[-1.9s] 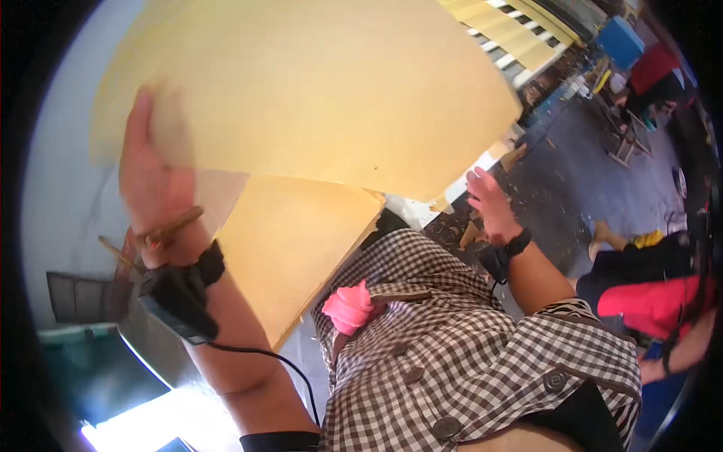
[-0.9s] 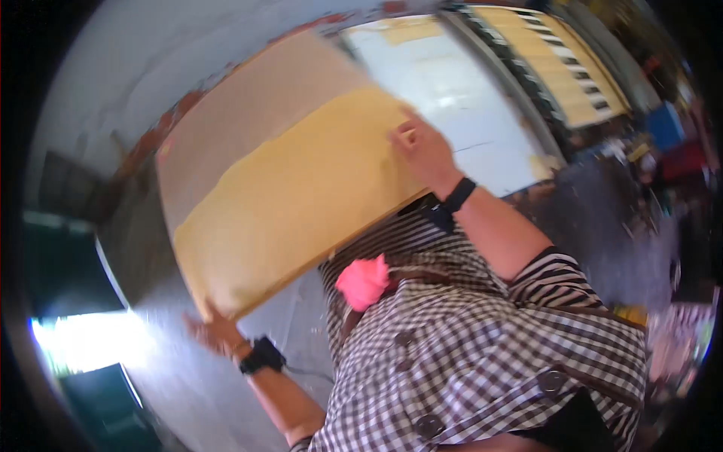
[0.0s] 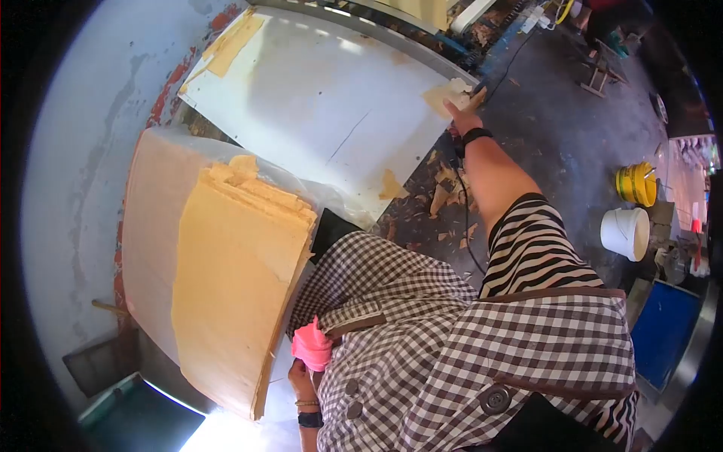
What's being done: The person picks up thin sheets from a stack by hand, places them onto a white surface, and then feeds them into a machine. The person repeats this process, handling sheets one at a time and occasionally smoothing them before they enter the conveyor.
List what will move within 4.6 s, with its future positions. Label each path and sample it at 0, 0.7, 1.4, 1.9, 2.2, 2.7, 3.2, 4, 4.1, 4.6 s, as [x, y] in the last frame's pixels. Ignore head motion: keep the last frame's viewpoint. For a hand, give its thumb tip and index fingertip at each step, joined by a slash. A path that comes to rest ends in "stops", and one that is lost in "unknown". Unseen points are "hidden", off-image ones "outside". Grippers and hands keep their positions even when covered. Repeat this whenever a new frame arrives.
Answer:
small veneer scrap: [447, 97] [285, 209] [191, 355] [191, 355] [191, 355] [191, 355] hidden hidden hidden hidden
thin yellow veneer sheet: [412, 9] [412, 9] [328, 82] [335, 124] [342, 132] [269, 223] [162, 218] [217, 248] [213, 252] [201, 314]
left hand: [311, 357]/[310, 356] [261, 345]/[248, 320] [208, 370]/[205, 362] [259, 346]/[258, 339] [272, 330]/[271, 324] [334, 258]/[328, 227] [94, 276]/[94, 252] [177, 344]/[171, 339] [180, 345]/[170, 341] [170, 365]/[160, 365]
right hand: [445, 104]/[459, 118] [334, 198]/[327, 205] [356, 146]/[361, 117] [412, 197]/[399, 166] [415, 170]/[407, 168] [357, 260]/[350, 257] [477, 107]/[470, 81] [313, 179]/[321, 163] [302, 214]/[293, 183] [331, 165]/[322, 158]

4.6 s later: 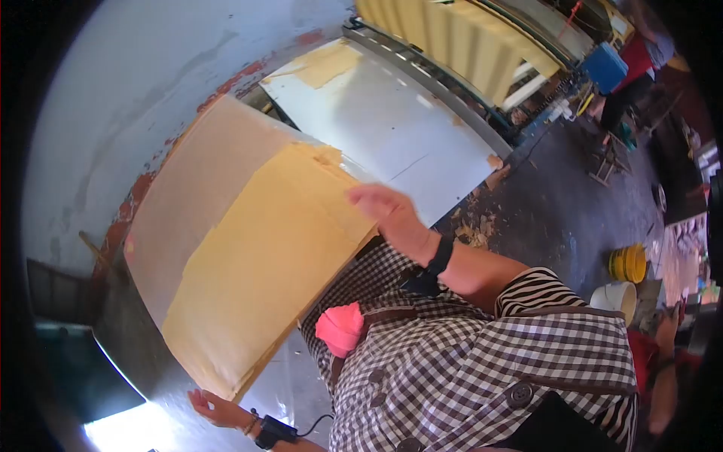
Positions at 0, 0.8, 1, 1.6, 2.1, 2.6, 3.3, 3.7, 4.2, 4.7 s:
large torn veneer sheet: [458, 40] [363, 143] [321, 237] [381, 99] [353, 107] [327, 187] [344, 160] [304, 206] [191, 393] [239, 305]
short torn veneer piece: hidden [290, 82] [290, 82] [285, 195] [308, 245] [207, 415] [228, 391] [241, 388] [209, 406] hidden
left hand: [201, 392]/[189, 392] [313, 289]/[296, 251] [318, 264]/[295, 227] [322, 240]/[282, 218] [320, 242]/[315, 240] [189, 433]/[179, 413] [202, 382]/[196, 376] [200, 366]/[177, 346] [223, 369]/[219, 357] [157, 345]/[159, 345]
right hand: [363, 205]/[353, 199] [399, 184]/[395, 189] [391, 243]/[379, 252] [447, 17]/[354, 20] unknown

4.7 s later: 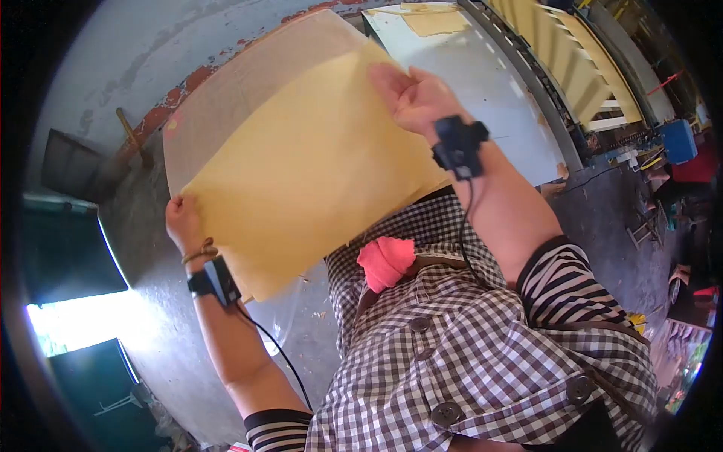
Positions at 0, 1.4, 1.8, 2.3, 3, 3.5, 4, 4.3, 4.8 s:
thin yellow veneer sheet: [548, 56] [477, 47] [470, 40] [416, 104] [322, 142] [341, 162] [347, 152] [379, 144] [379, 144]
left hand: [188, 194]/[189, 197] [323, 200]/[324, 188] [368, 185]/[364, 141] [473, 179]/[476, 149] [188, 182]/[196, 177] [211, 222]/[200, 220] [209, 244]/[197, 244] [220, 227]/[199, 218] [275, 208]/[269, 192]
right hand: [414, 68]/[385, 68] [506, 127]/[502, 109] [517, 119]/[508, 115] [535, 160]/[530, 145] [489, 144]/[473, 142] [454, 131]/[461, 111] [444, 123]/[452, 102] [539, 117]/[514, 116] [593, 146]/[558, 127]

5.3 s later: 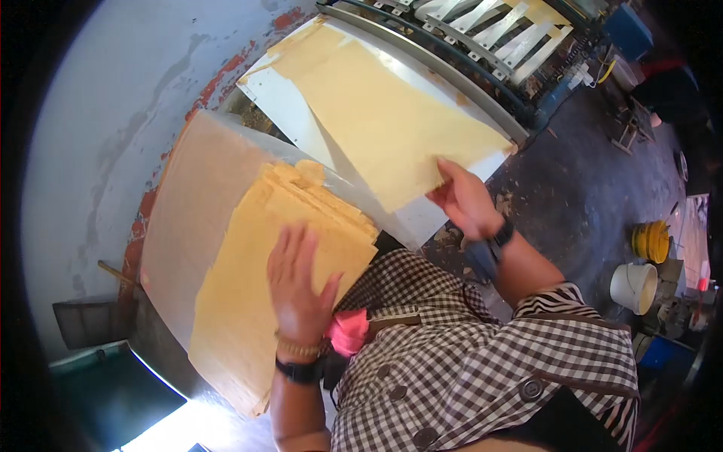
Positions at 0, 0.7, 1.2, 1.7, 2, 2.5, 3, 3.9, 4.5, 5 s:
thin yellow veneer sheet: [378, 119] [233, 197] [266, 277] [302, 238] [302, 257] stops
thin yellow veneer sheet: hidden [530, 20] [530, 20] [530, 20] [530, 20] [530, 20] [530, 20] [530, 20] [484, 57] outside
left hand: [333, 273]/[313, 233] [121, 269]/[124, 258] [201, 350]/[205, 351] [216, 351]/[200, 340] [215, 343]/[204, 340] [262, 288]/[246, 278] [361, 354]/[356, 351] [362, 348]/[357, 333] [359, 322]/[360, 314] [467, 112]/[483, 69]
right hand: [443, 162]/[431, 161] [420, 198]/[415, 194] [359, 210]/[366, 193] [399, 178]/[410, 155] [480, 154]/[457, 160] [476, 173]/[455, 182] [483, 184]/[472, 189] [516, 147]/[480, 148] [480, 127]/[472, 133] [527, 106]/[500, 113]

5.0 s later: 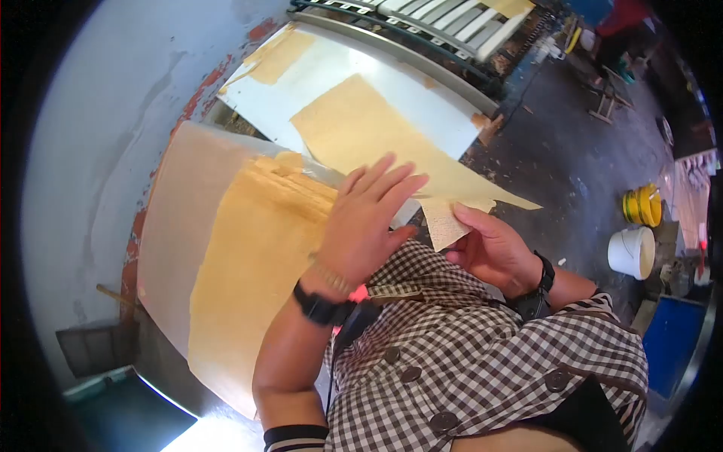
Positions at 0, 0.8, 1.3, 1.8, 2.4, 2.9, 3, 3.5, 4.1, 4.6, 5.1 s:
thin yellow veneer sheet: [378, 141] [278, 150] [294, 204] [315, 169] stops
thin yellow veneer sheet: hidden [497, 60] [497, 60] [497, 60] [497, 60] [497, 60] [497, 60] [497, 60] [462, 79] [491, 121] [563, 112]
left hand: [407, 222]/[417, 183] [121, 240]/[129, 229] [173, 289]/[169, 292] [276, 308]/[277, 304] [318, 304]/[317, 298] [317, 300]/[314, 294] [316, 299]/[313, 293] [315, 296]/[314, 287] [311, 298]/[313, 283] [393, 171]/[397, 133] [453, 181]/[457, 147]
right hand: [461, 203]/[439, 207] [446, 131]/[431, 126] [396, 153]/[410, 127] [425, 184]/[424, 183] [383, 258]/[402, 225] unknown

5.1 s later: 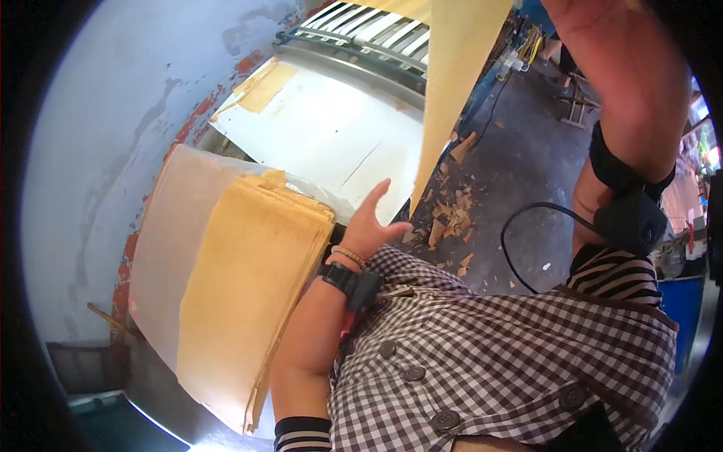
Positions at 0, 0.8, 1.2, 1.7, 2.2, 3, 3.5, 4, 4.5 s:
thin yellow veneer sheet: [458, 68] [293, 265] [250, 231] [249, 213] [263, 191] stops
thin yellow veneer sheet: hidden hidden [514, 45] [514, 45] [514, 45] [514, 45] [514, 45] [423, 42] [493, 59]
left hand: [405, 222]/[387, 184] [127, 397]/[121, 391] [131, 274]/[113, 258] [278, 289]/[236, 247] [260, 293]/[245, 270] [270, 304]/[273, 310] [281, 297]/[287, 303] [272, 309]/[270, 309] [258, 307]/[255, 302]

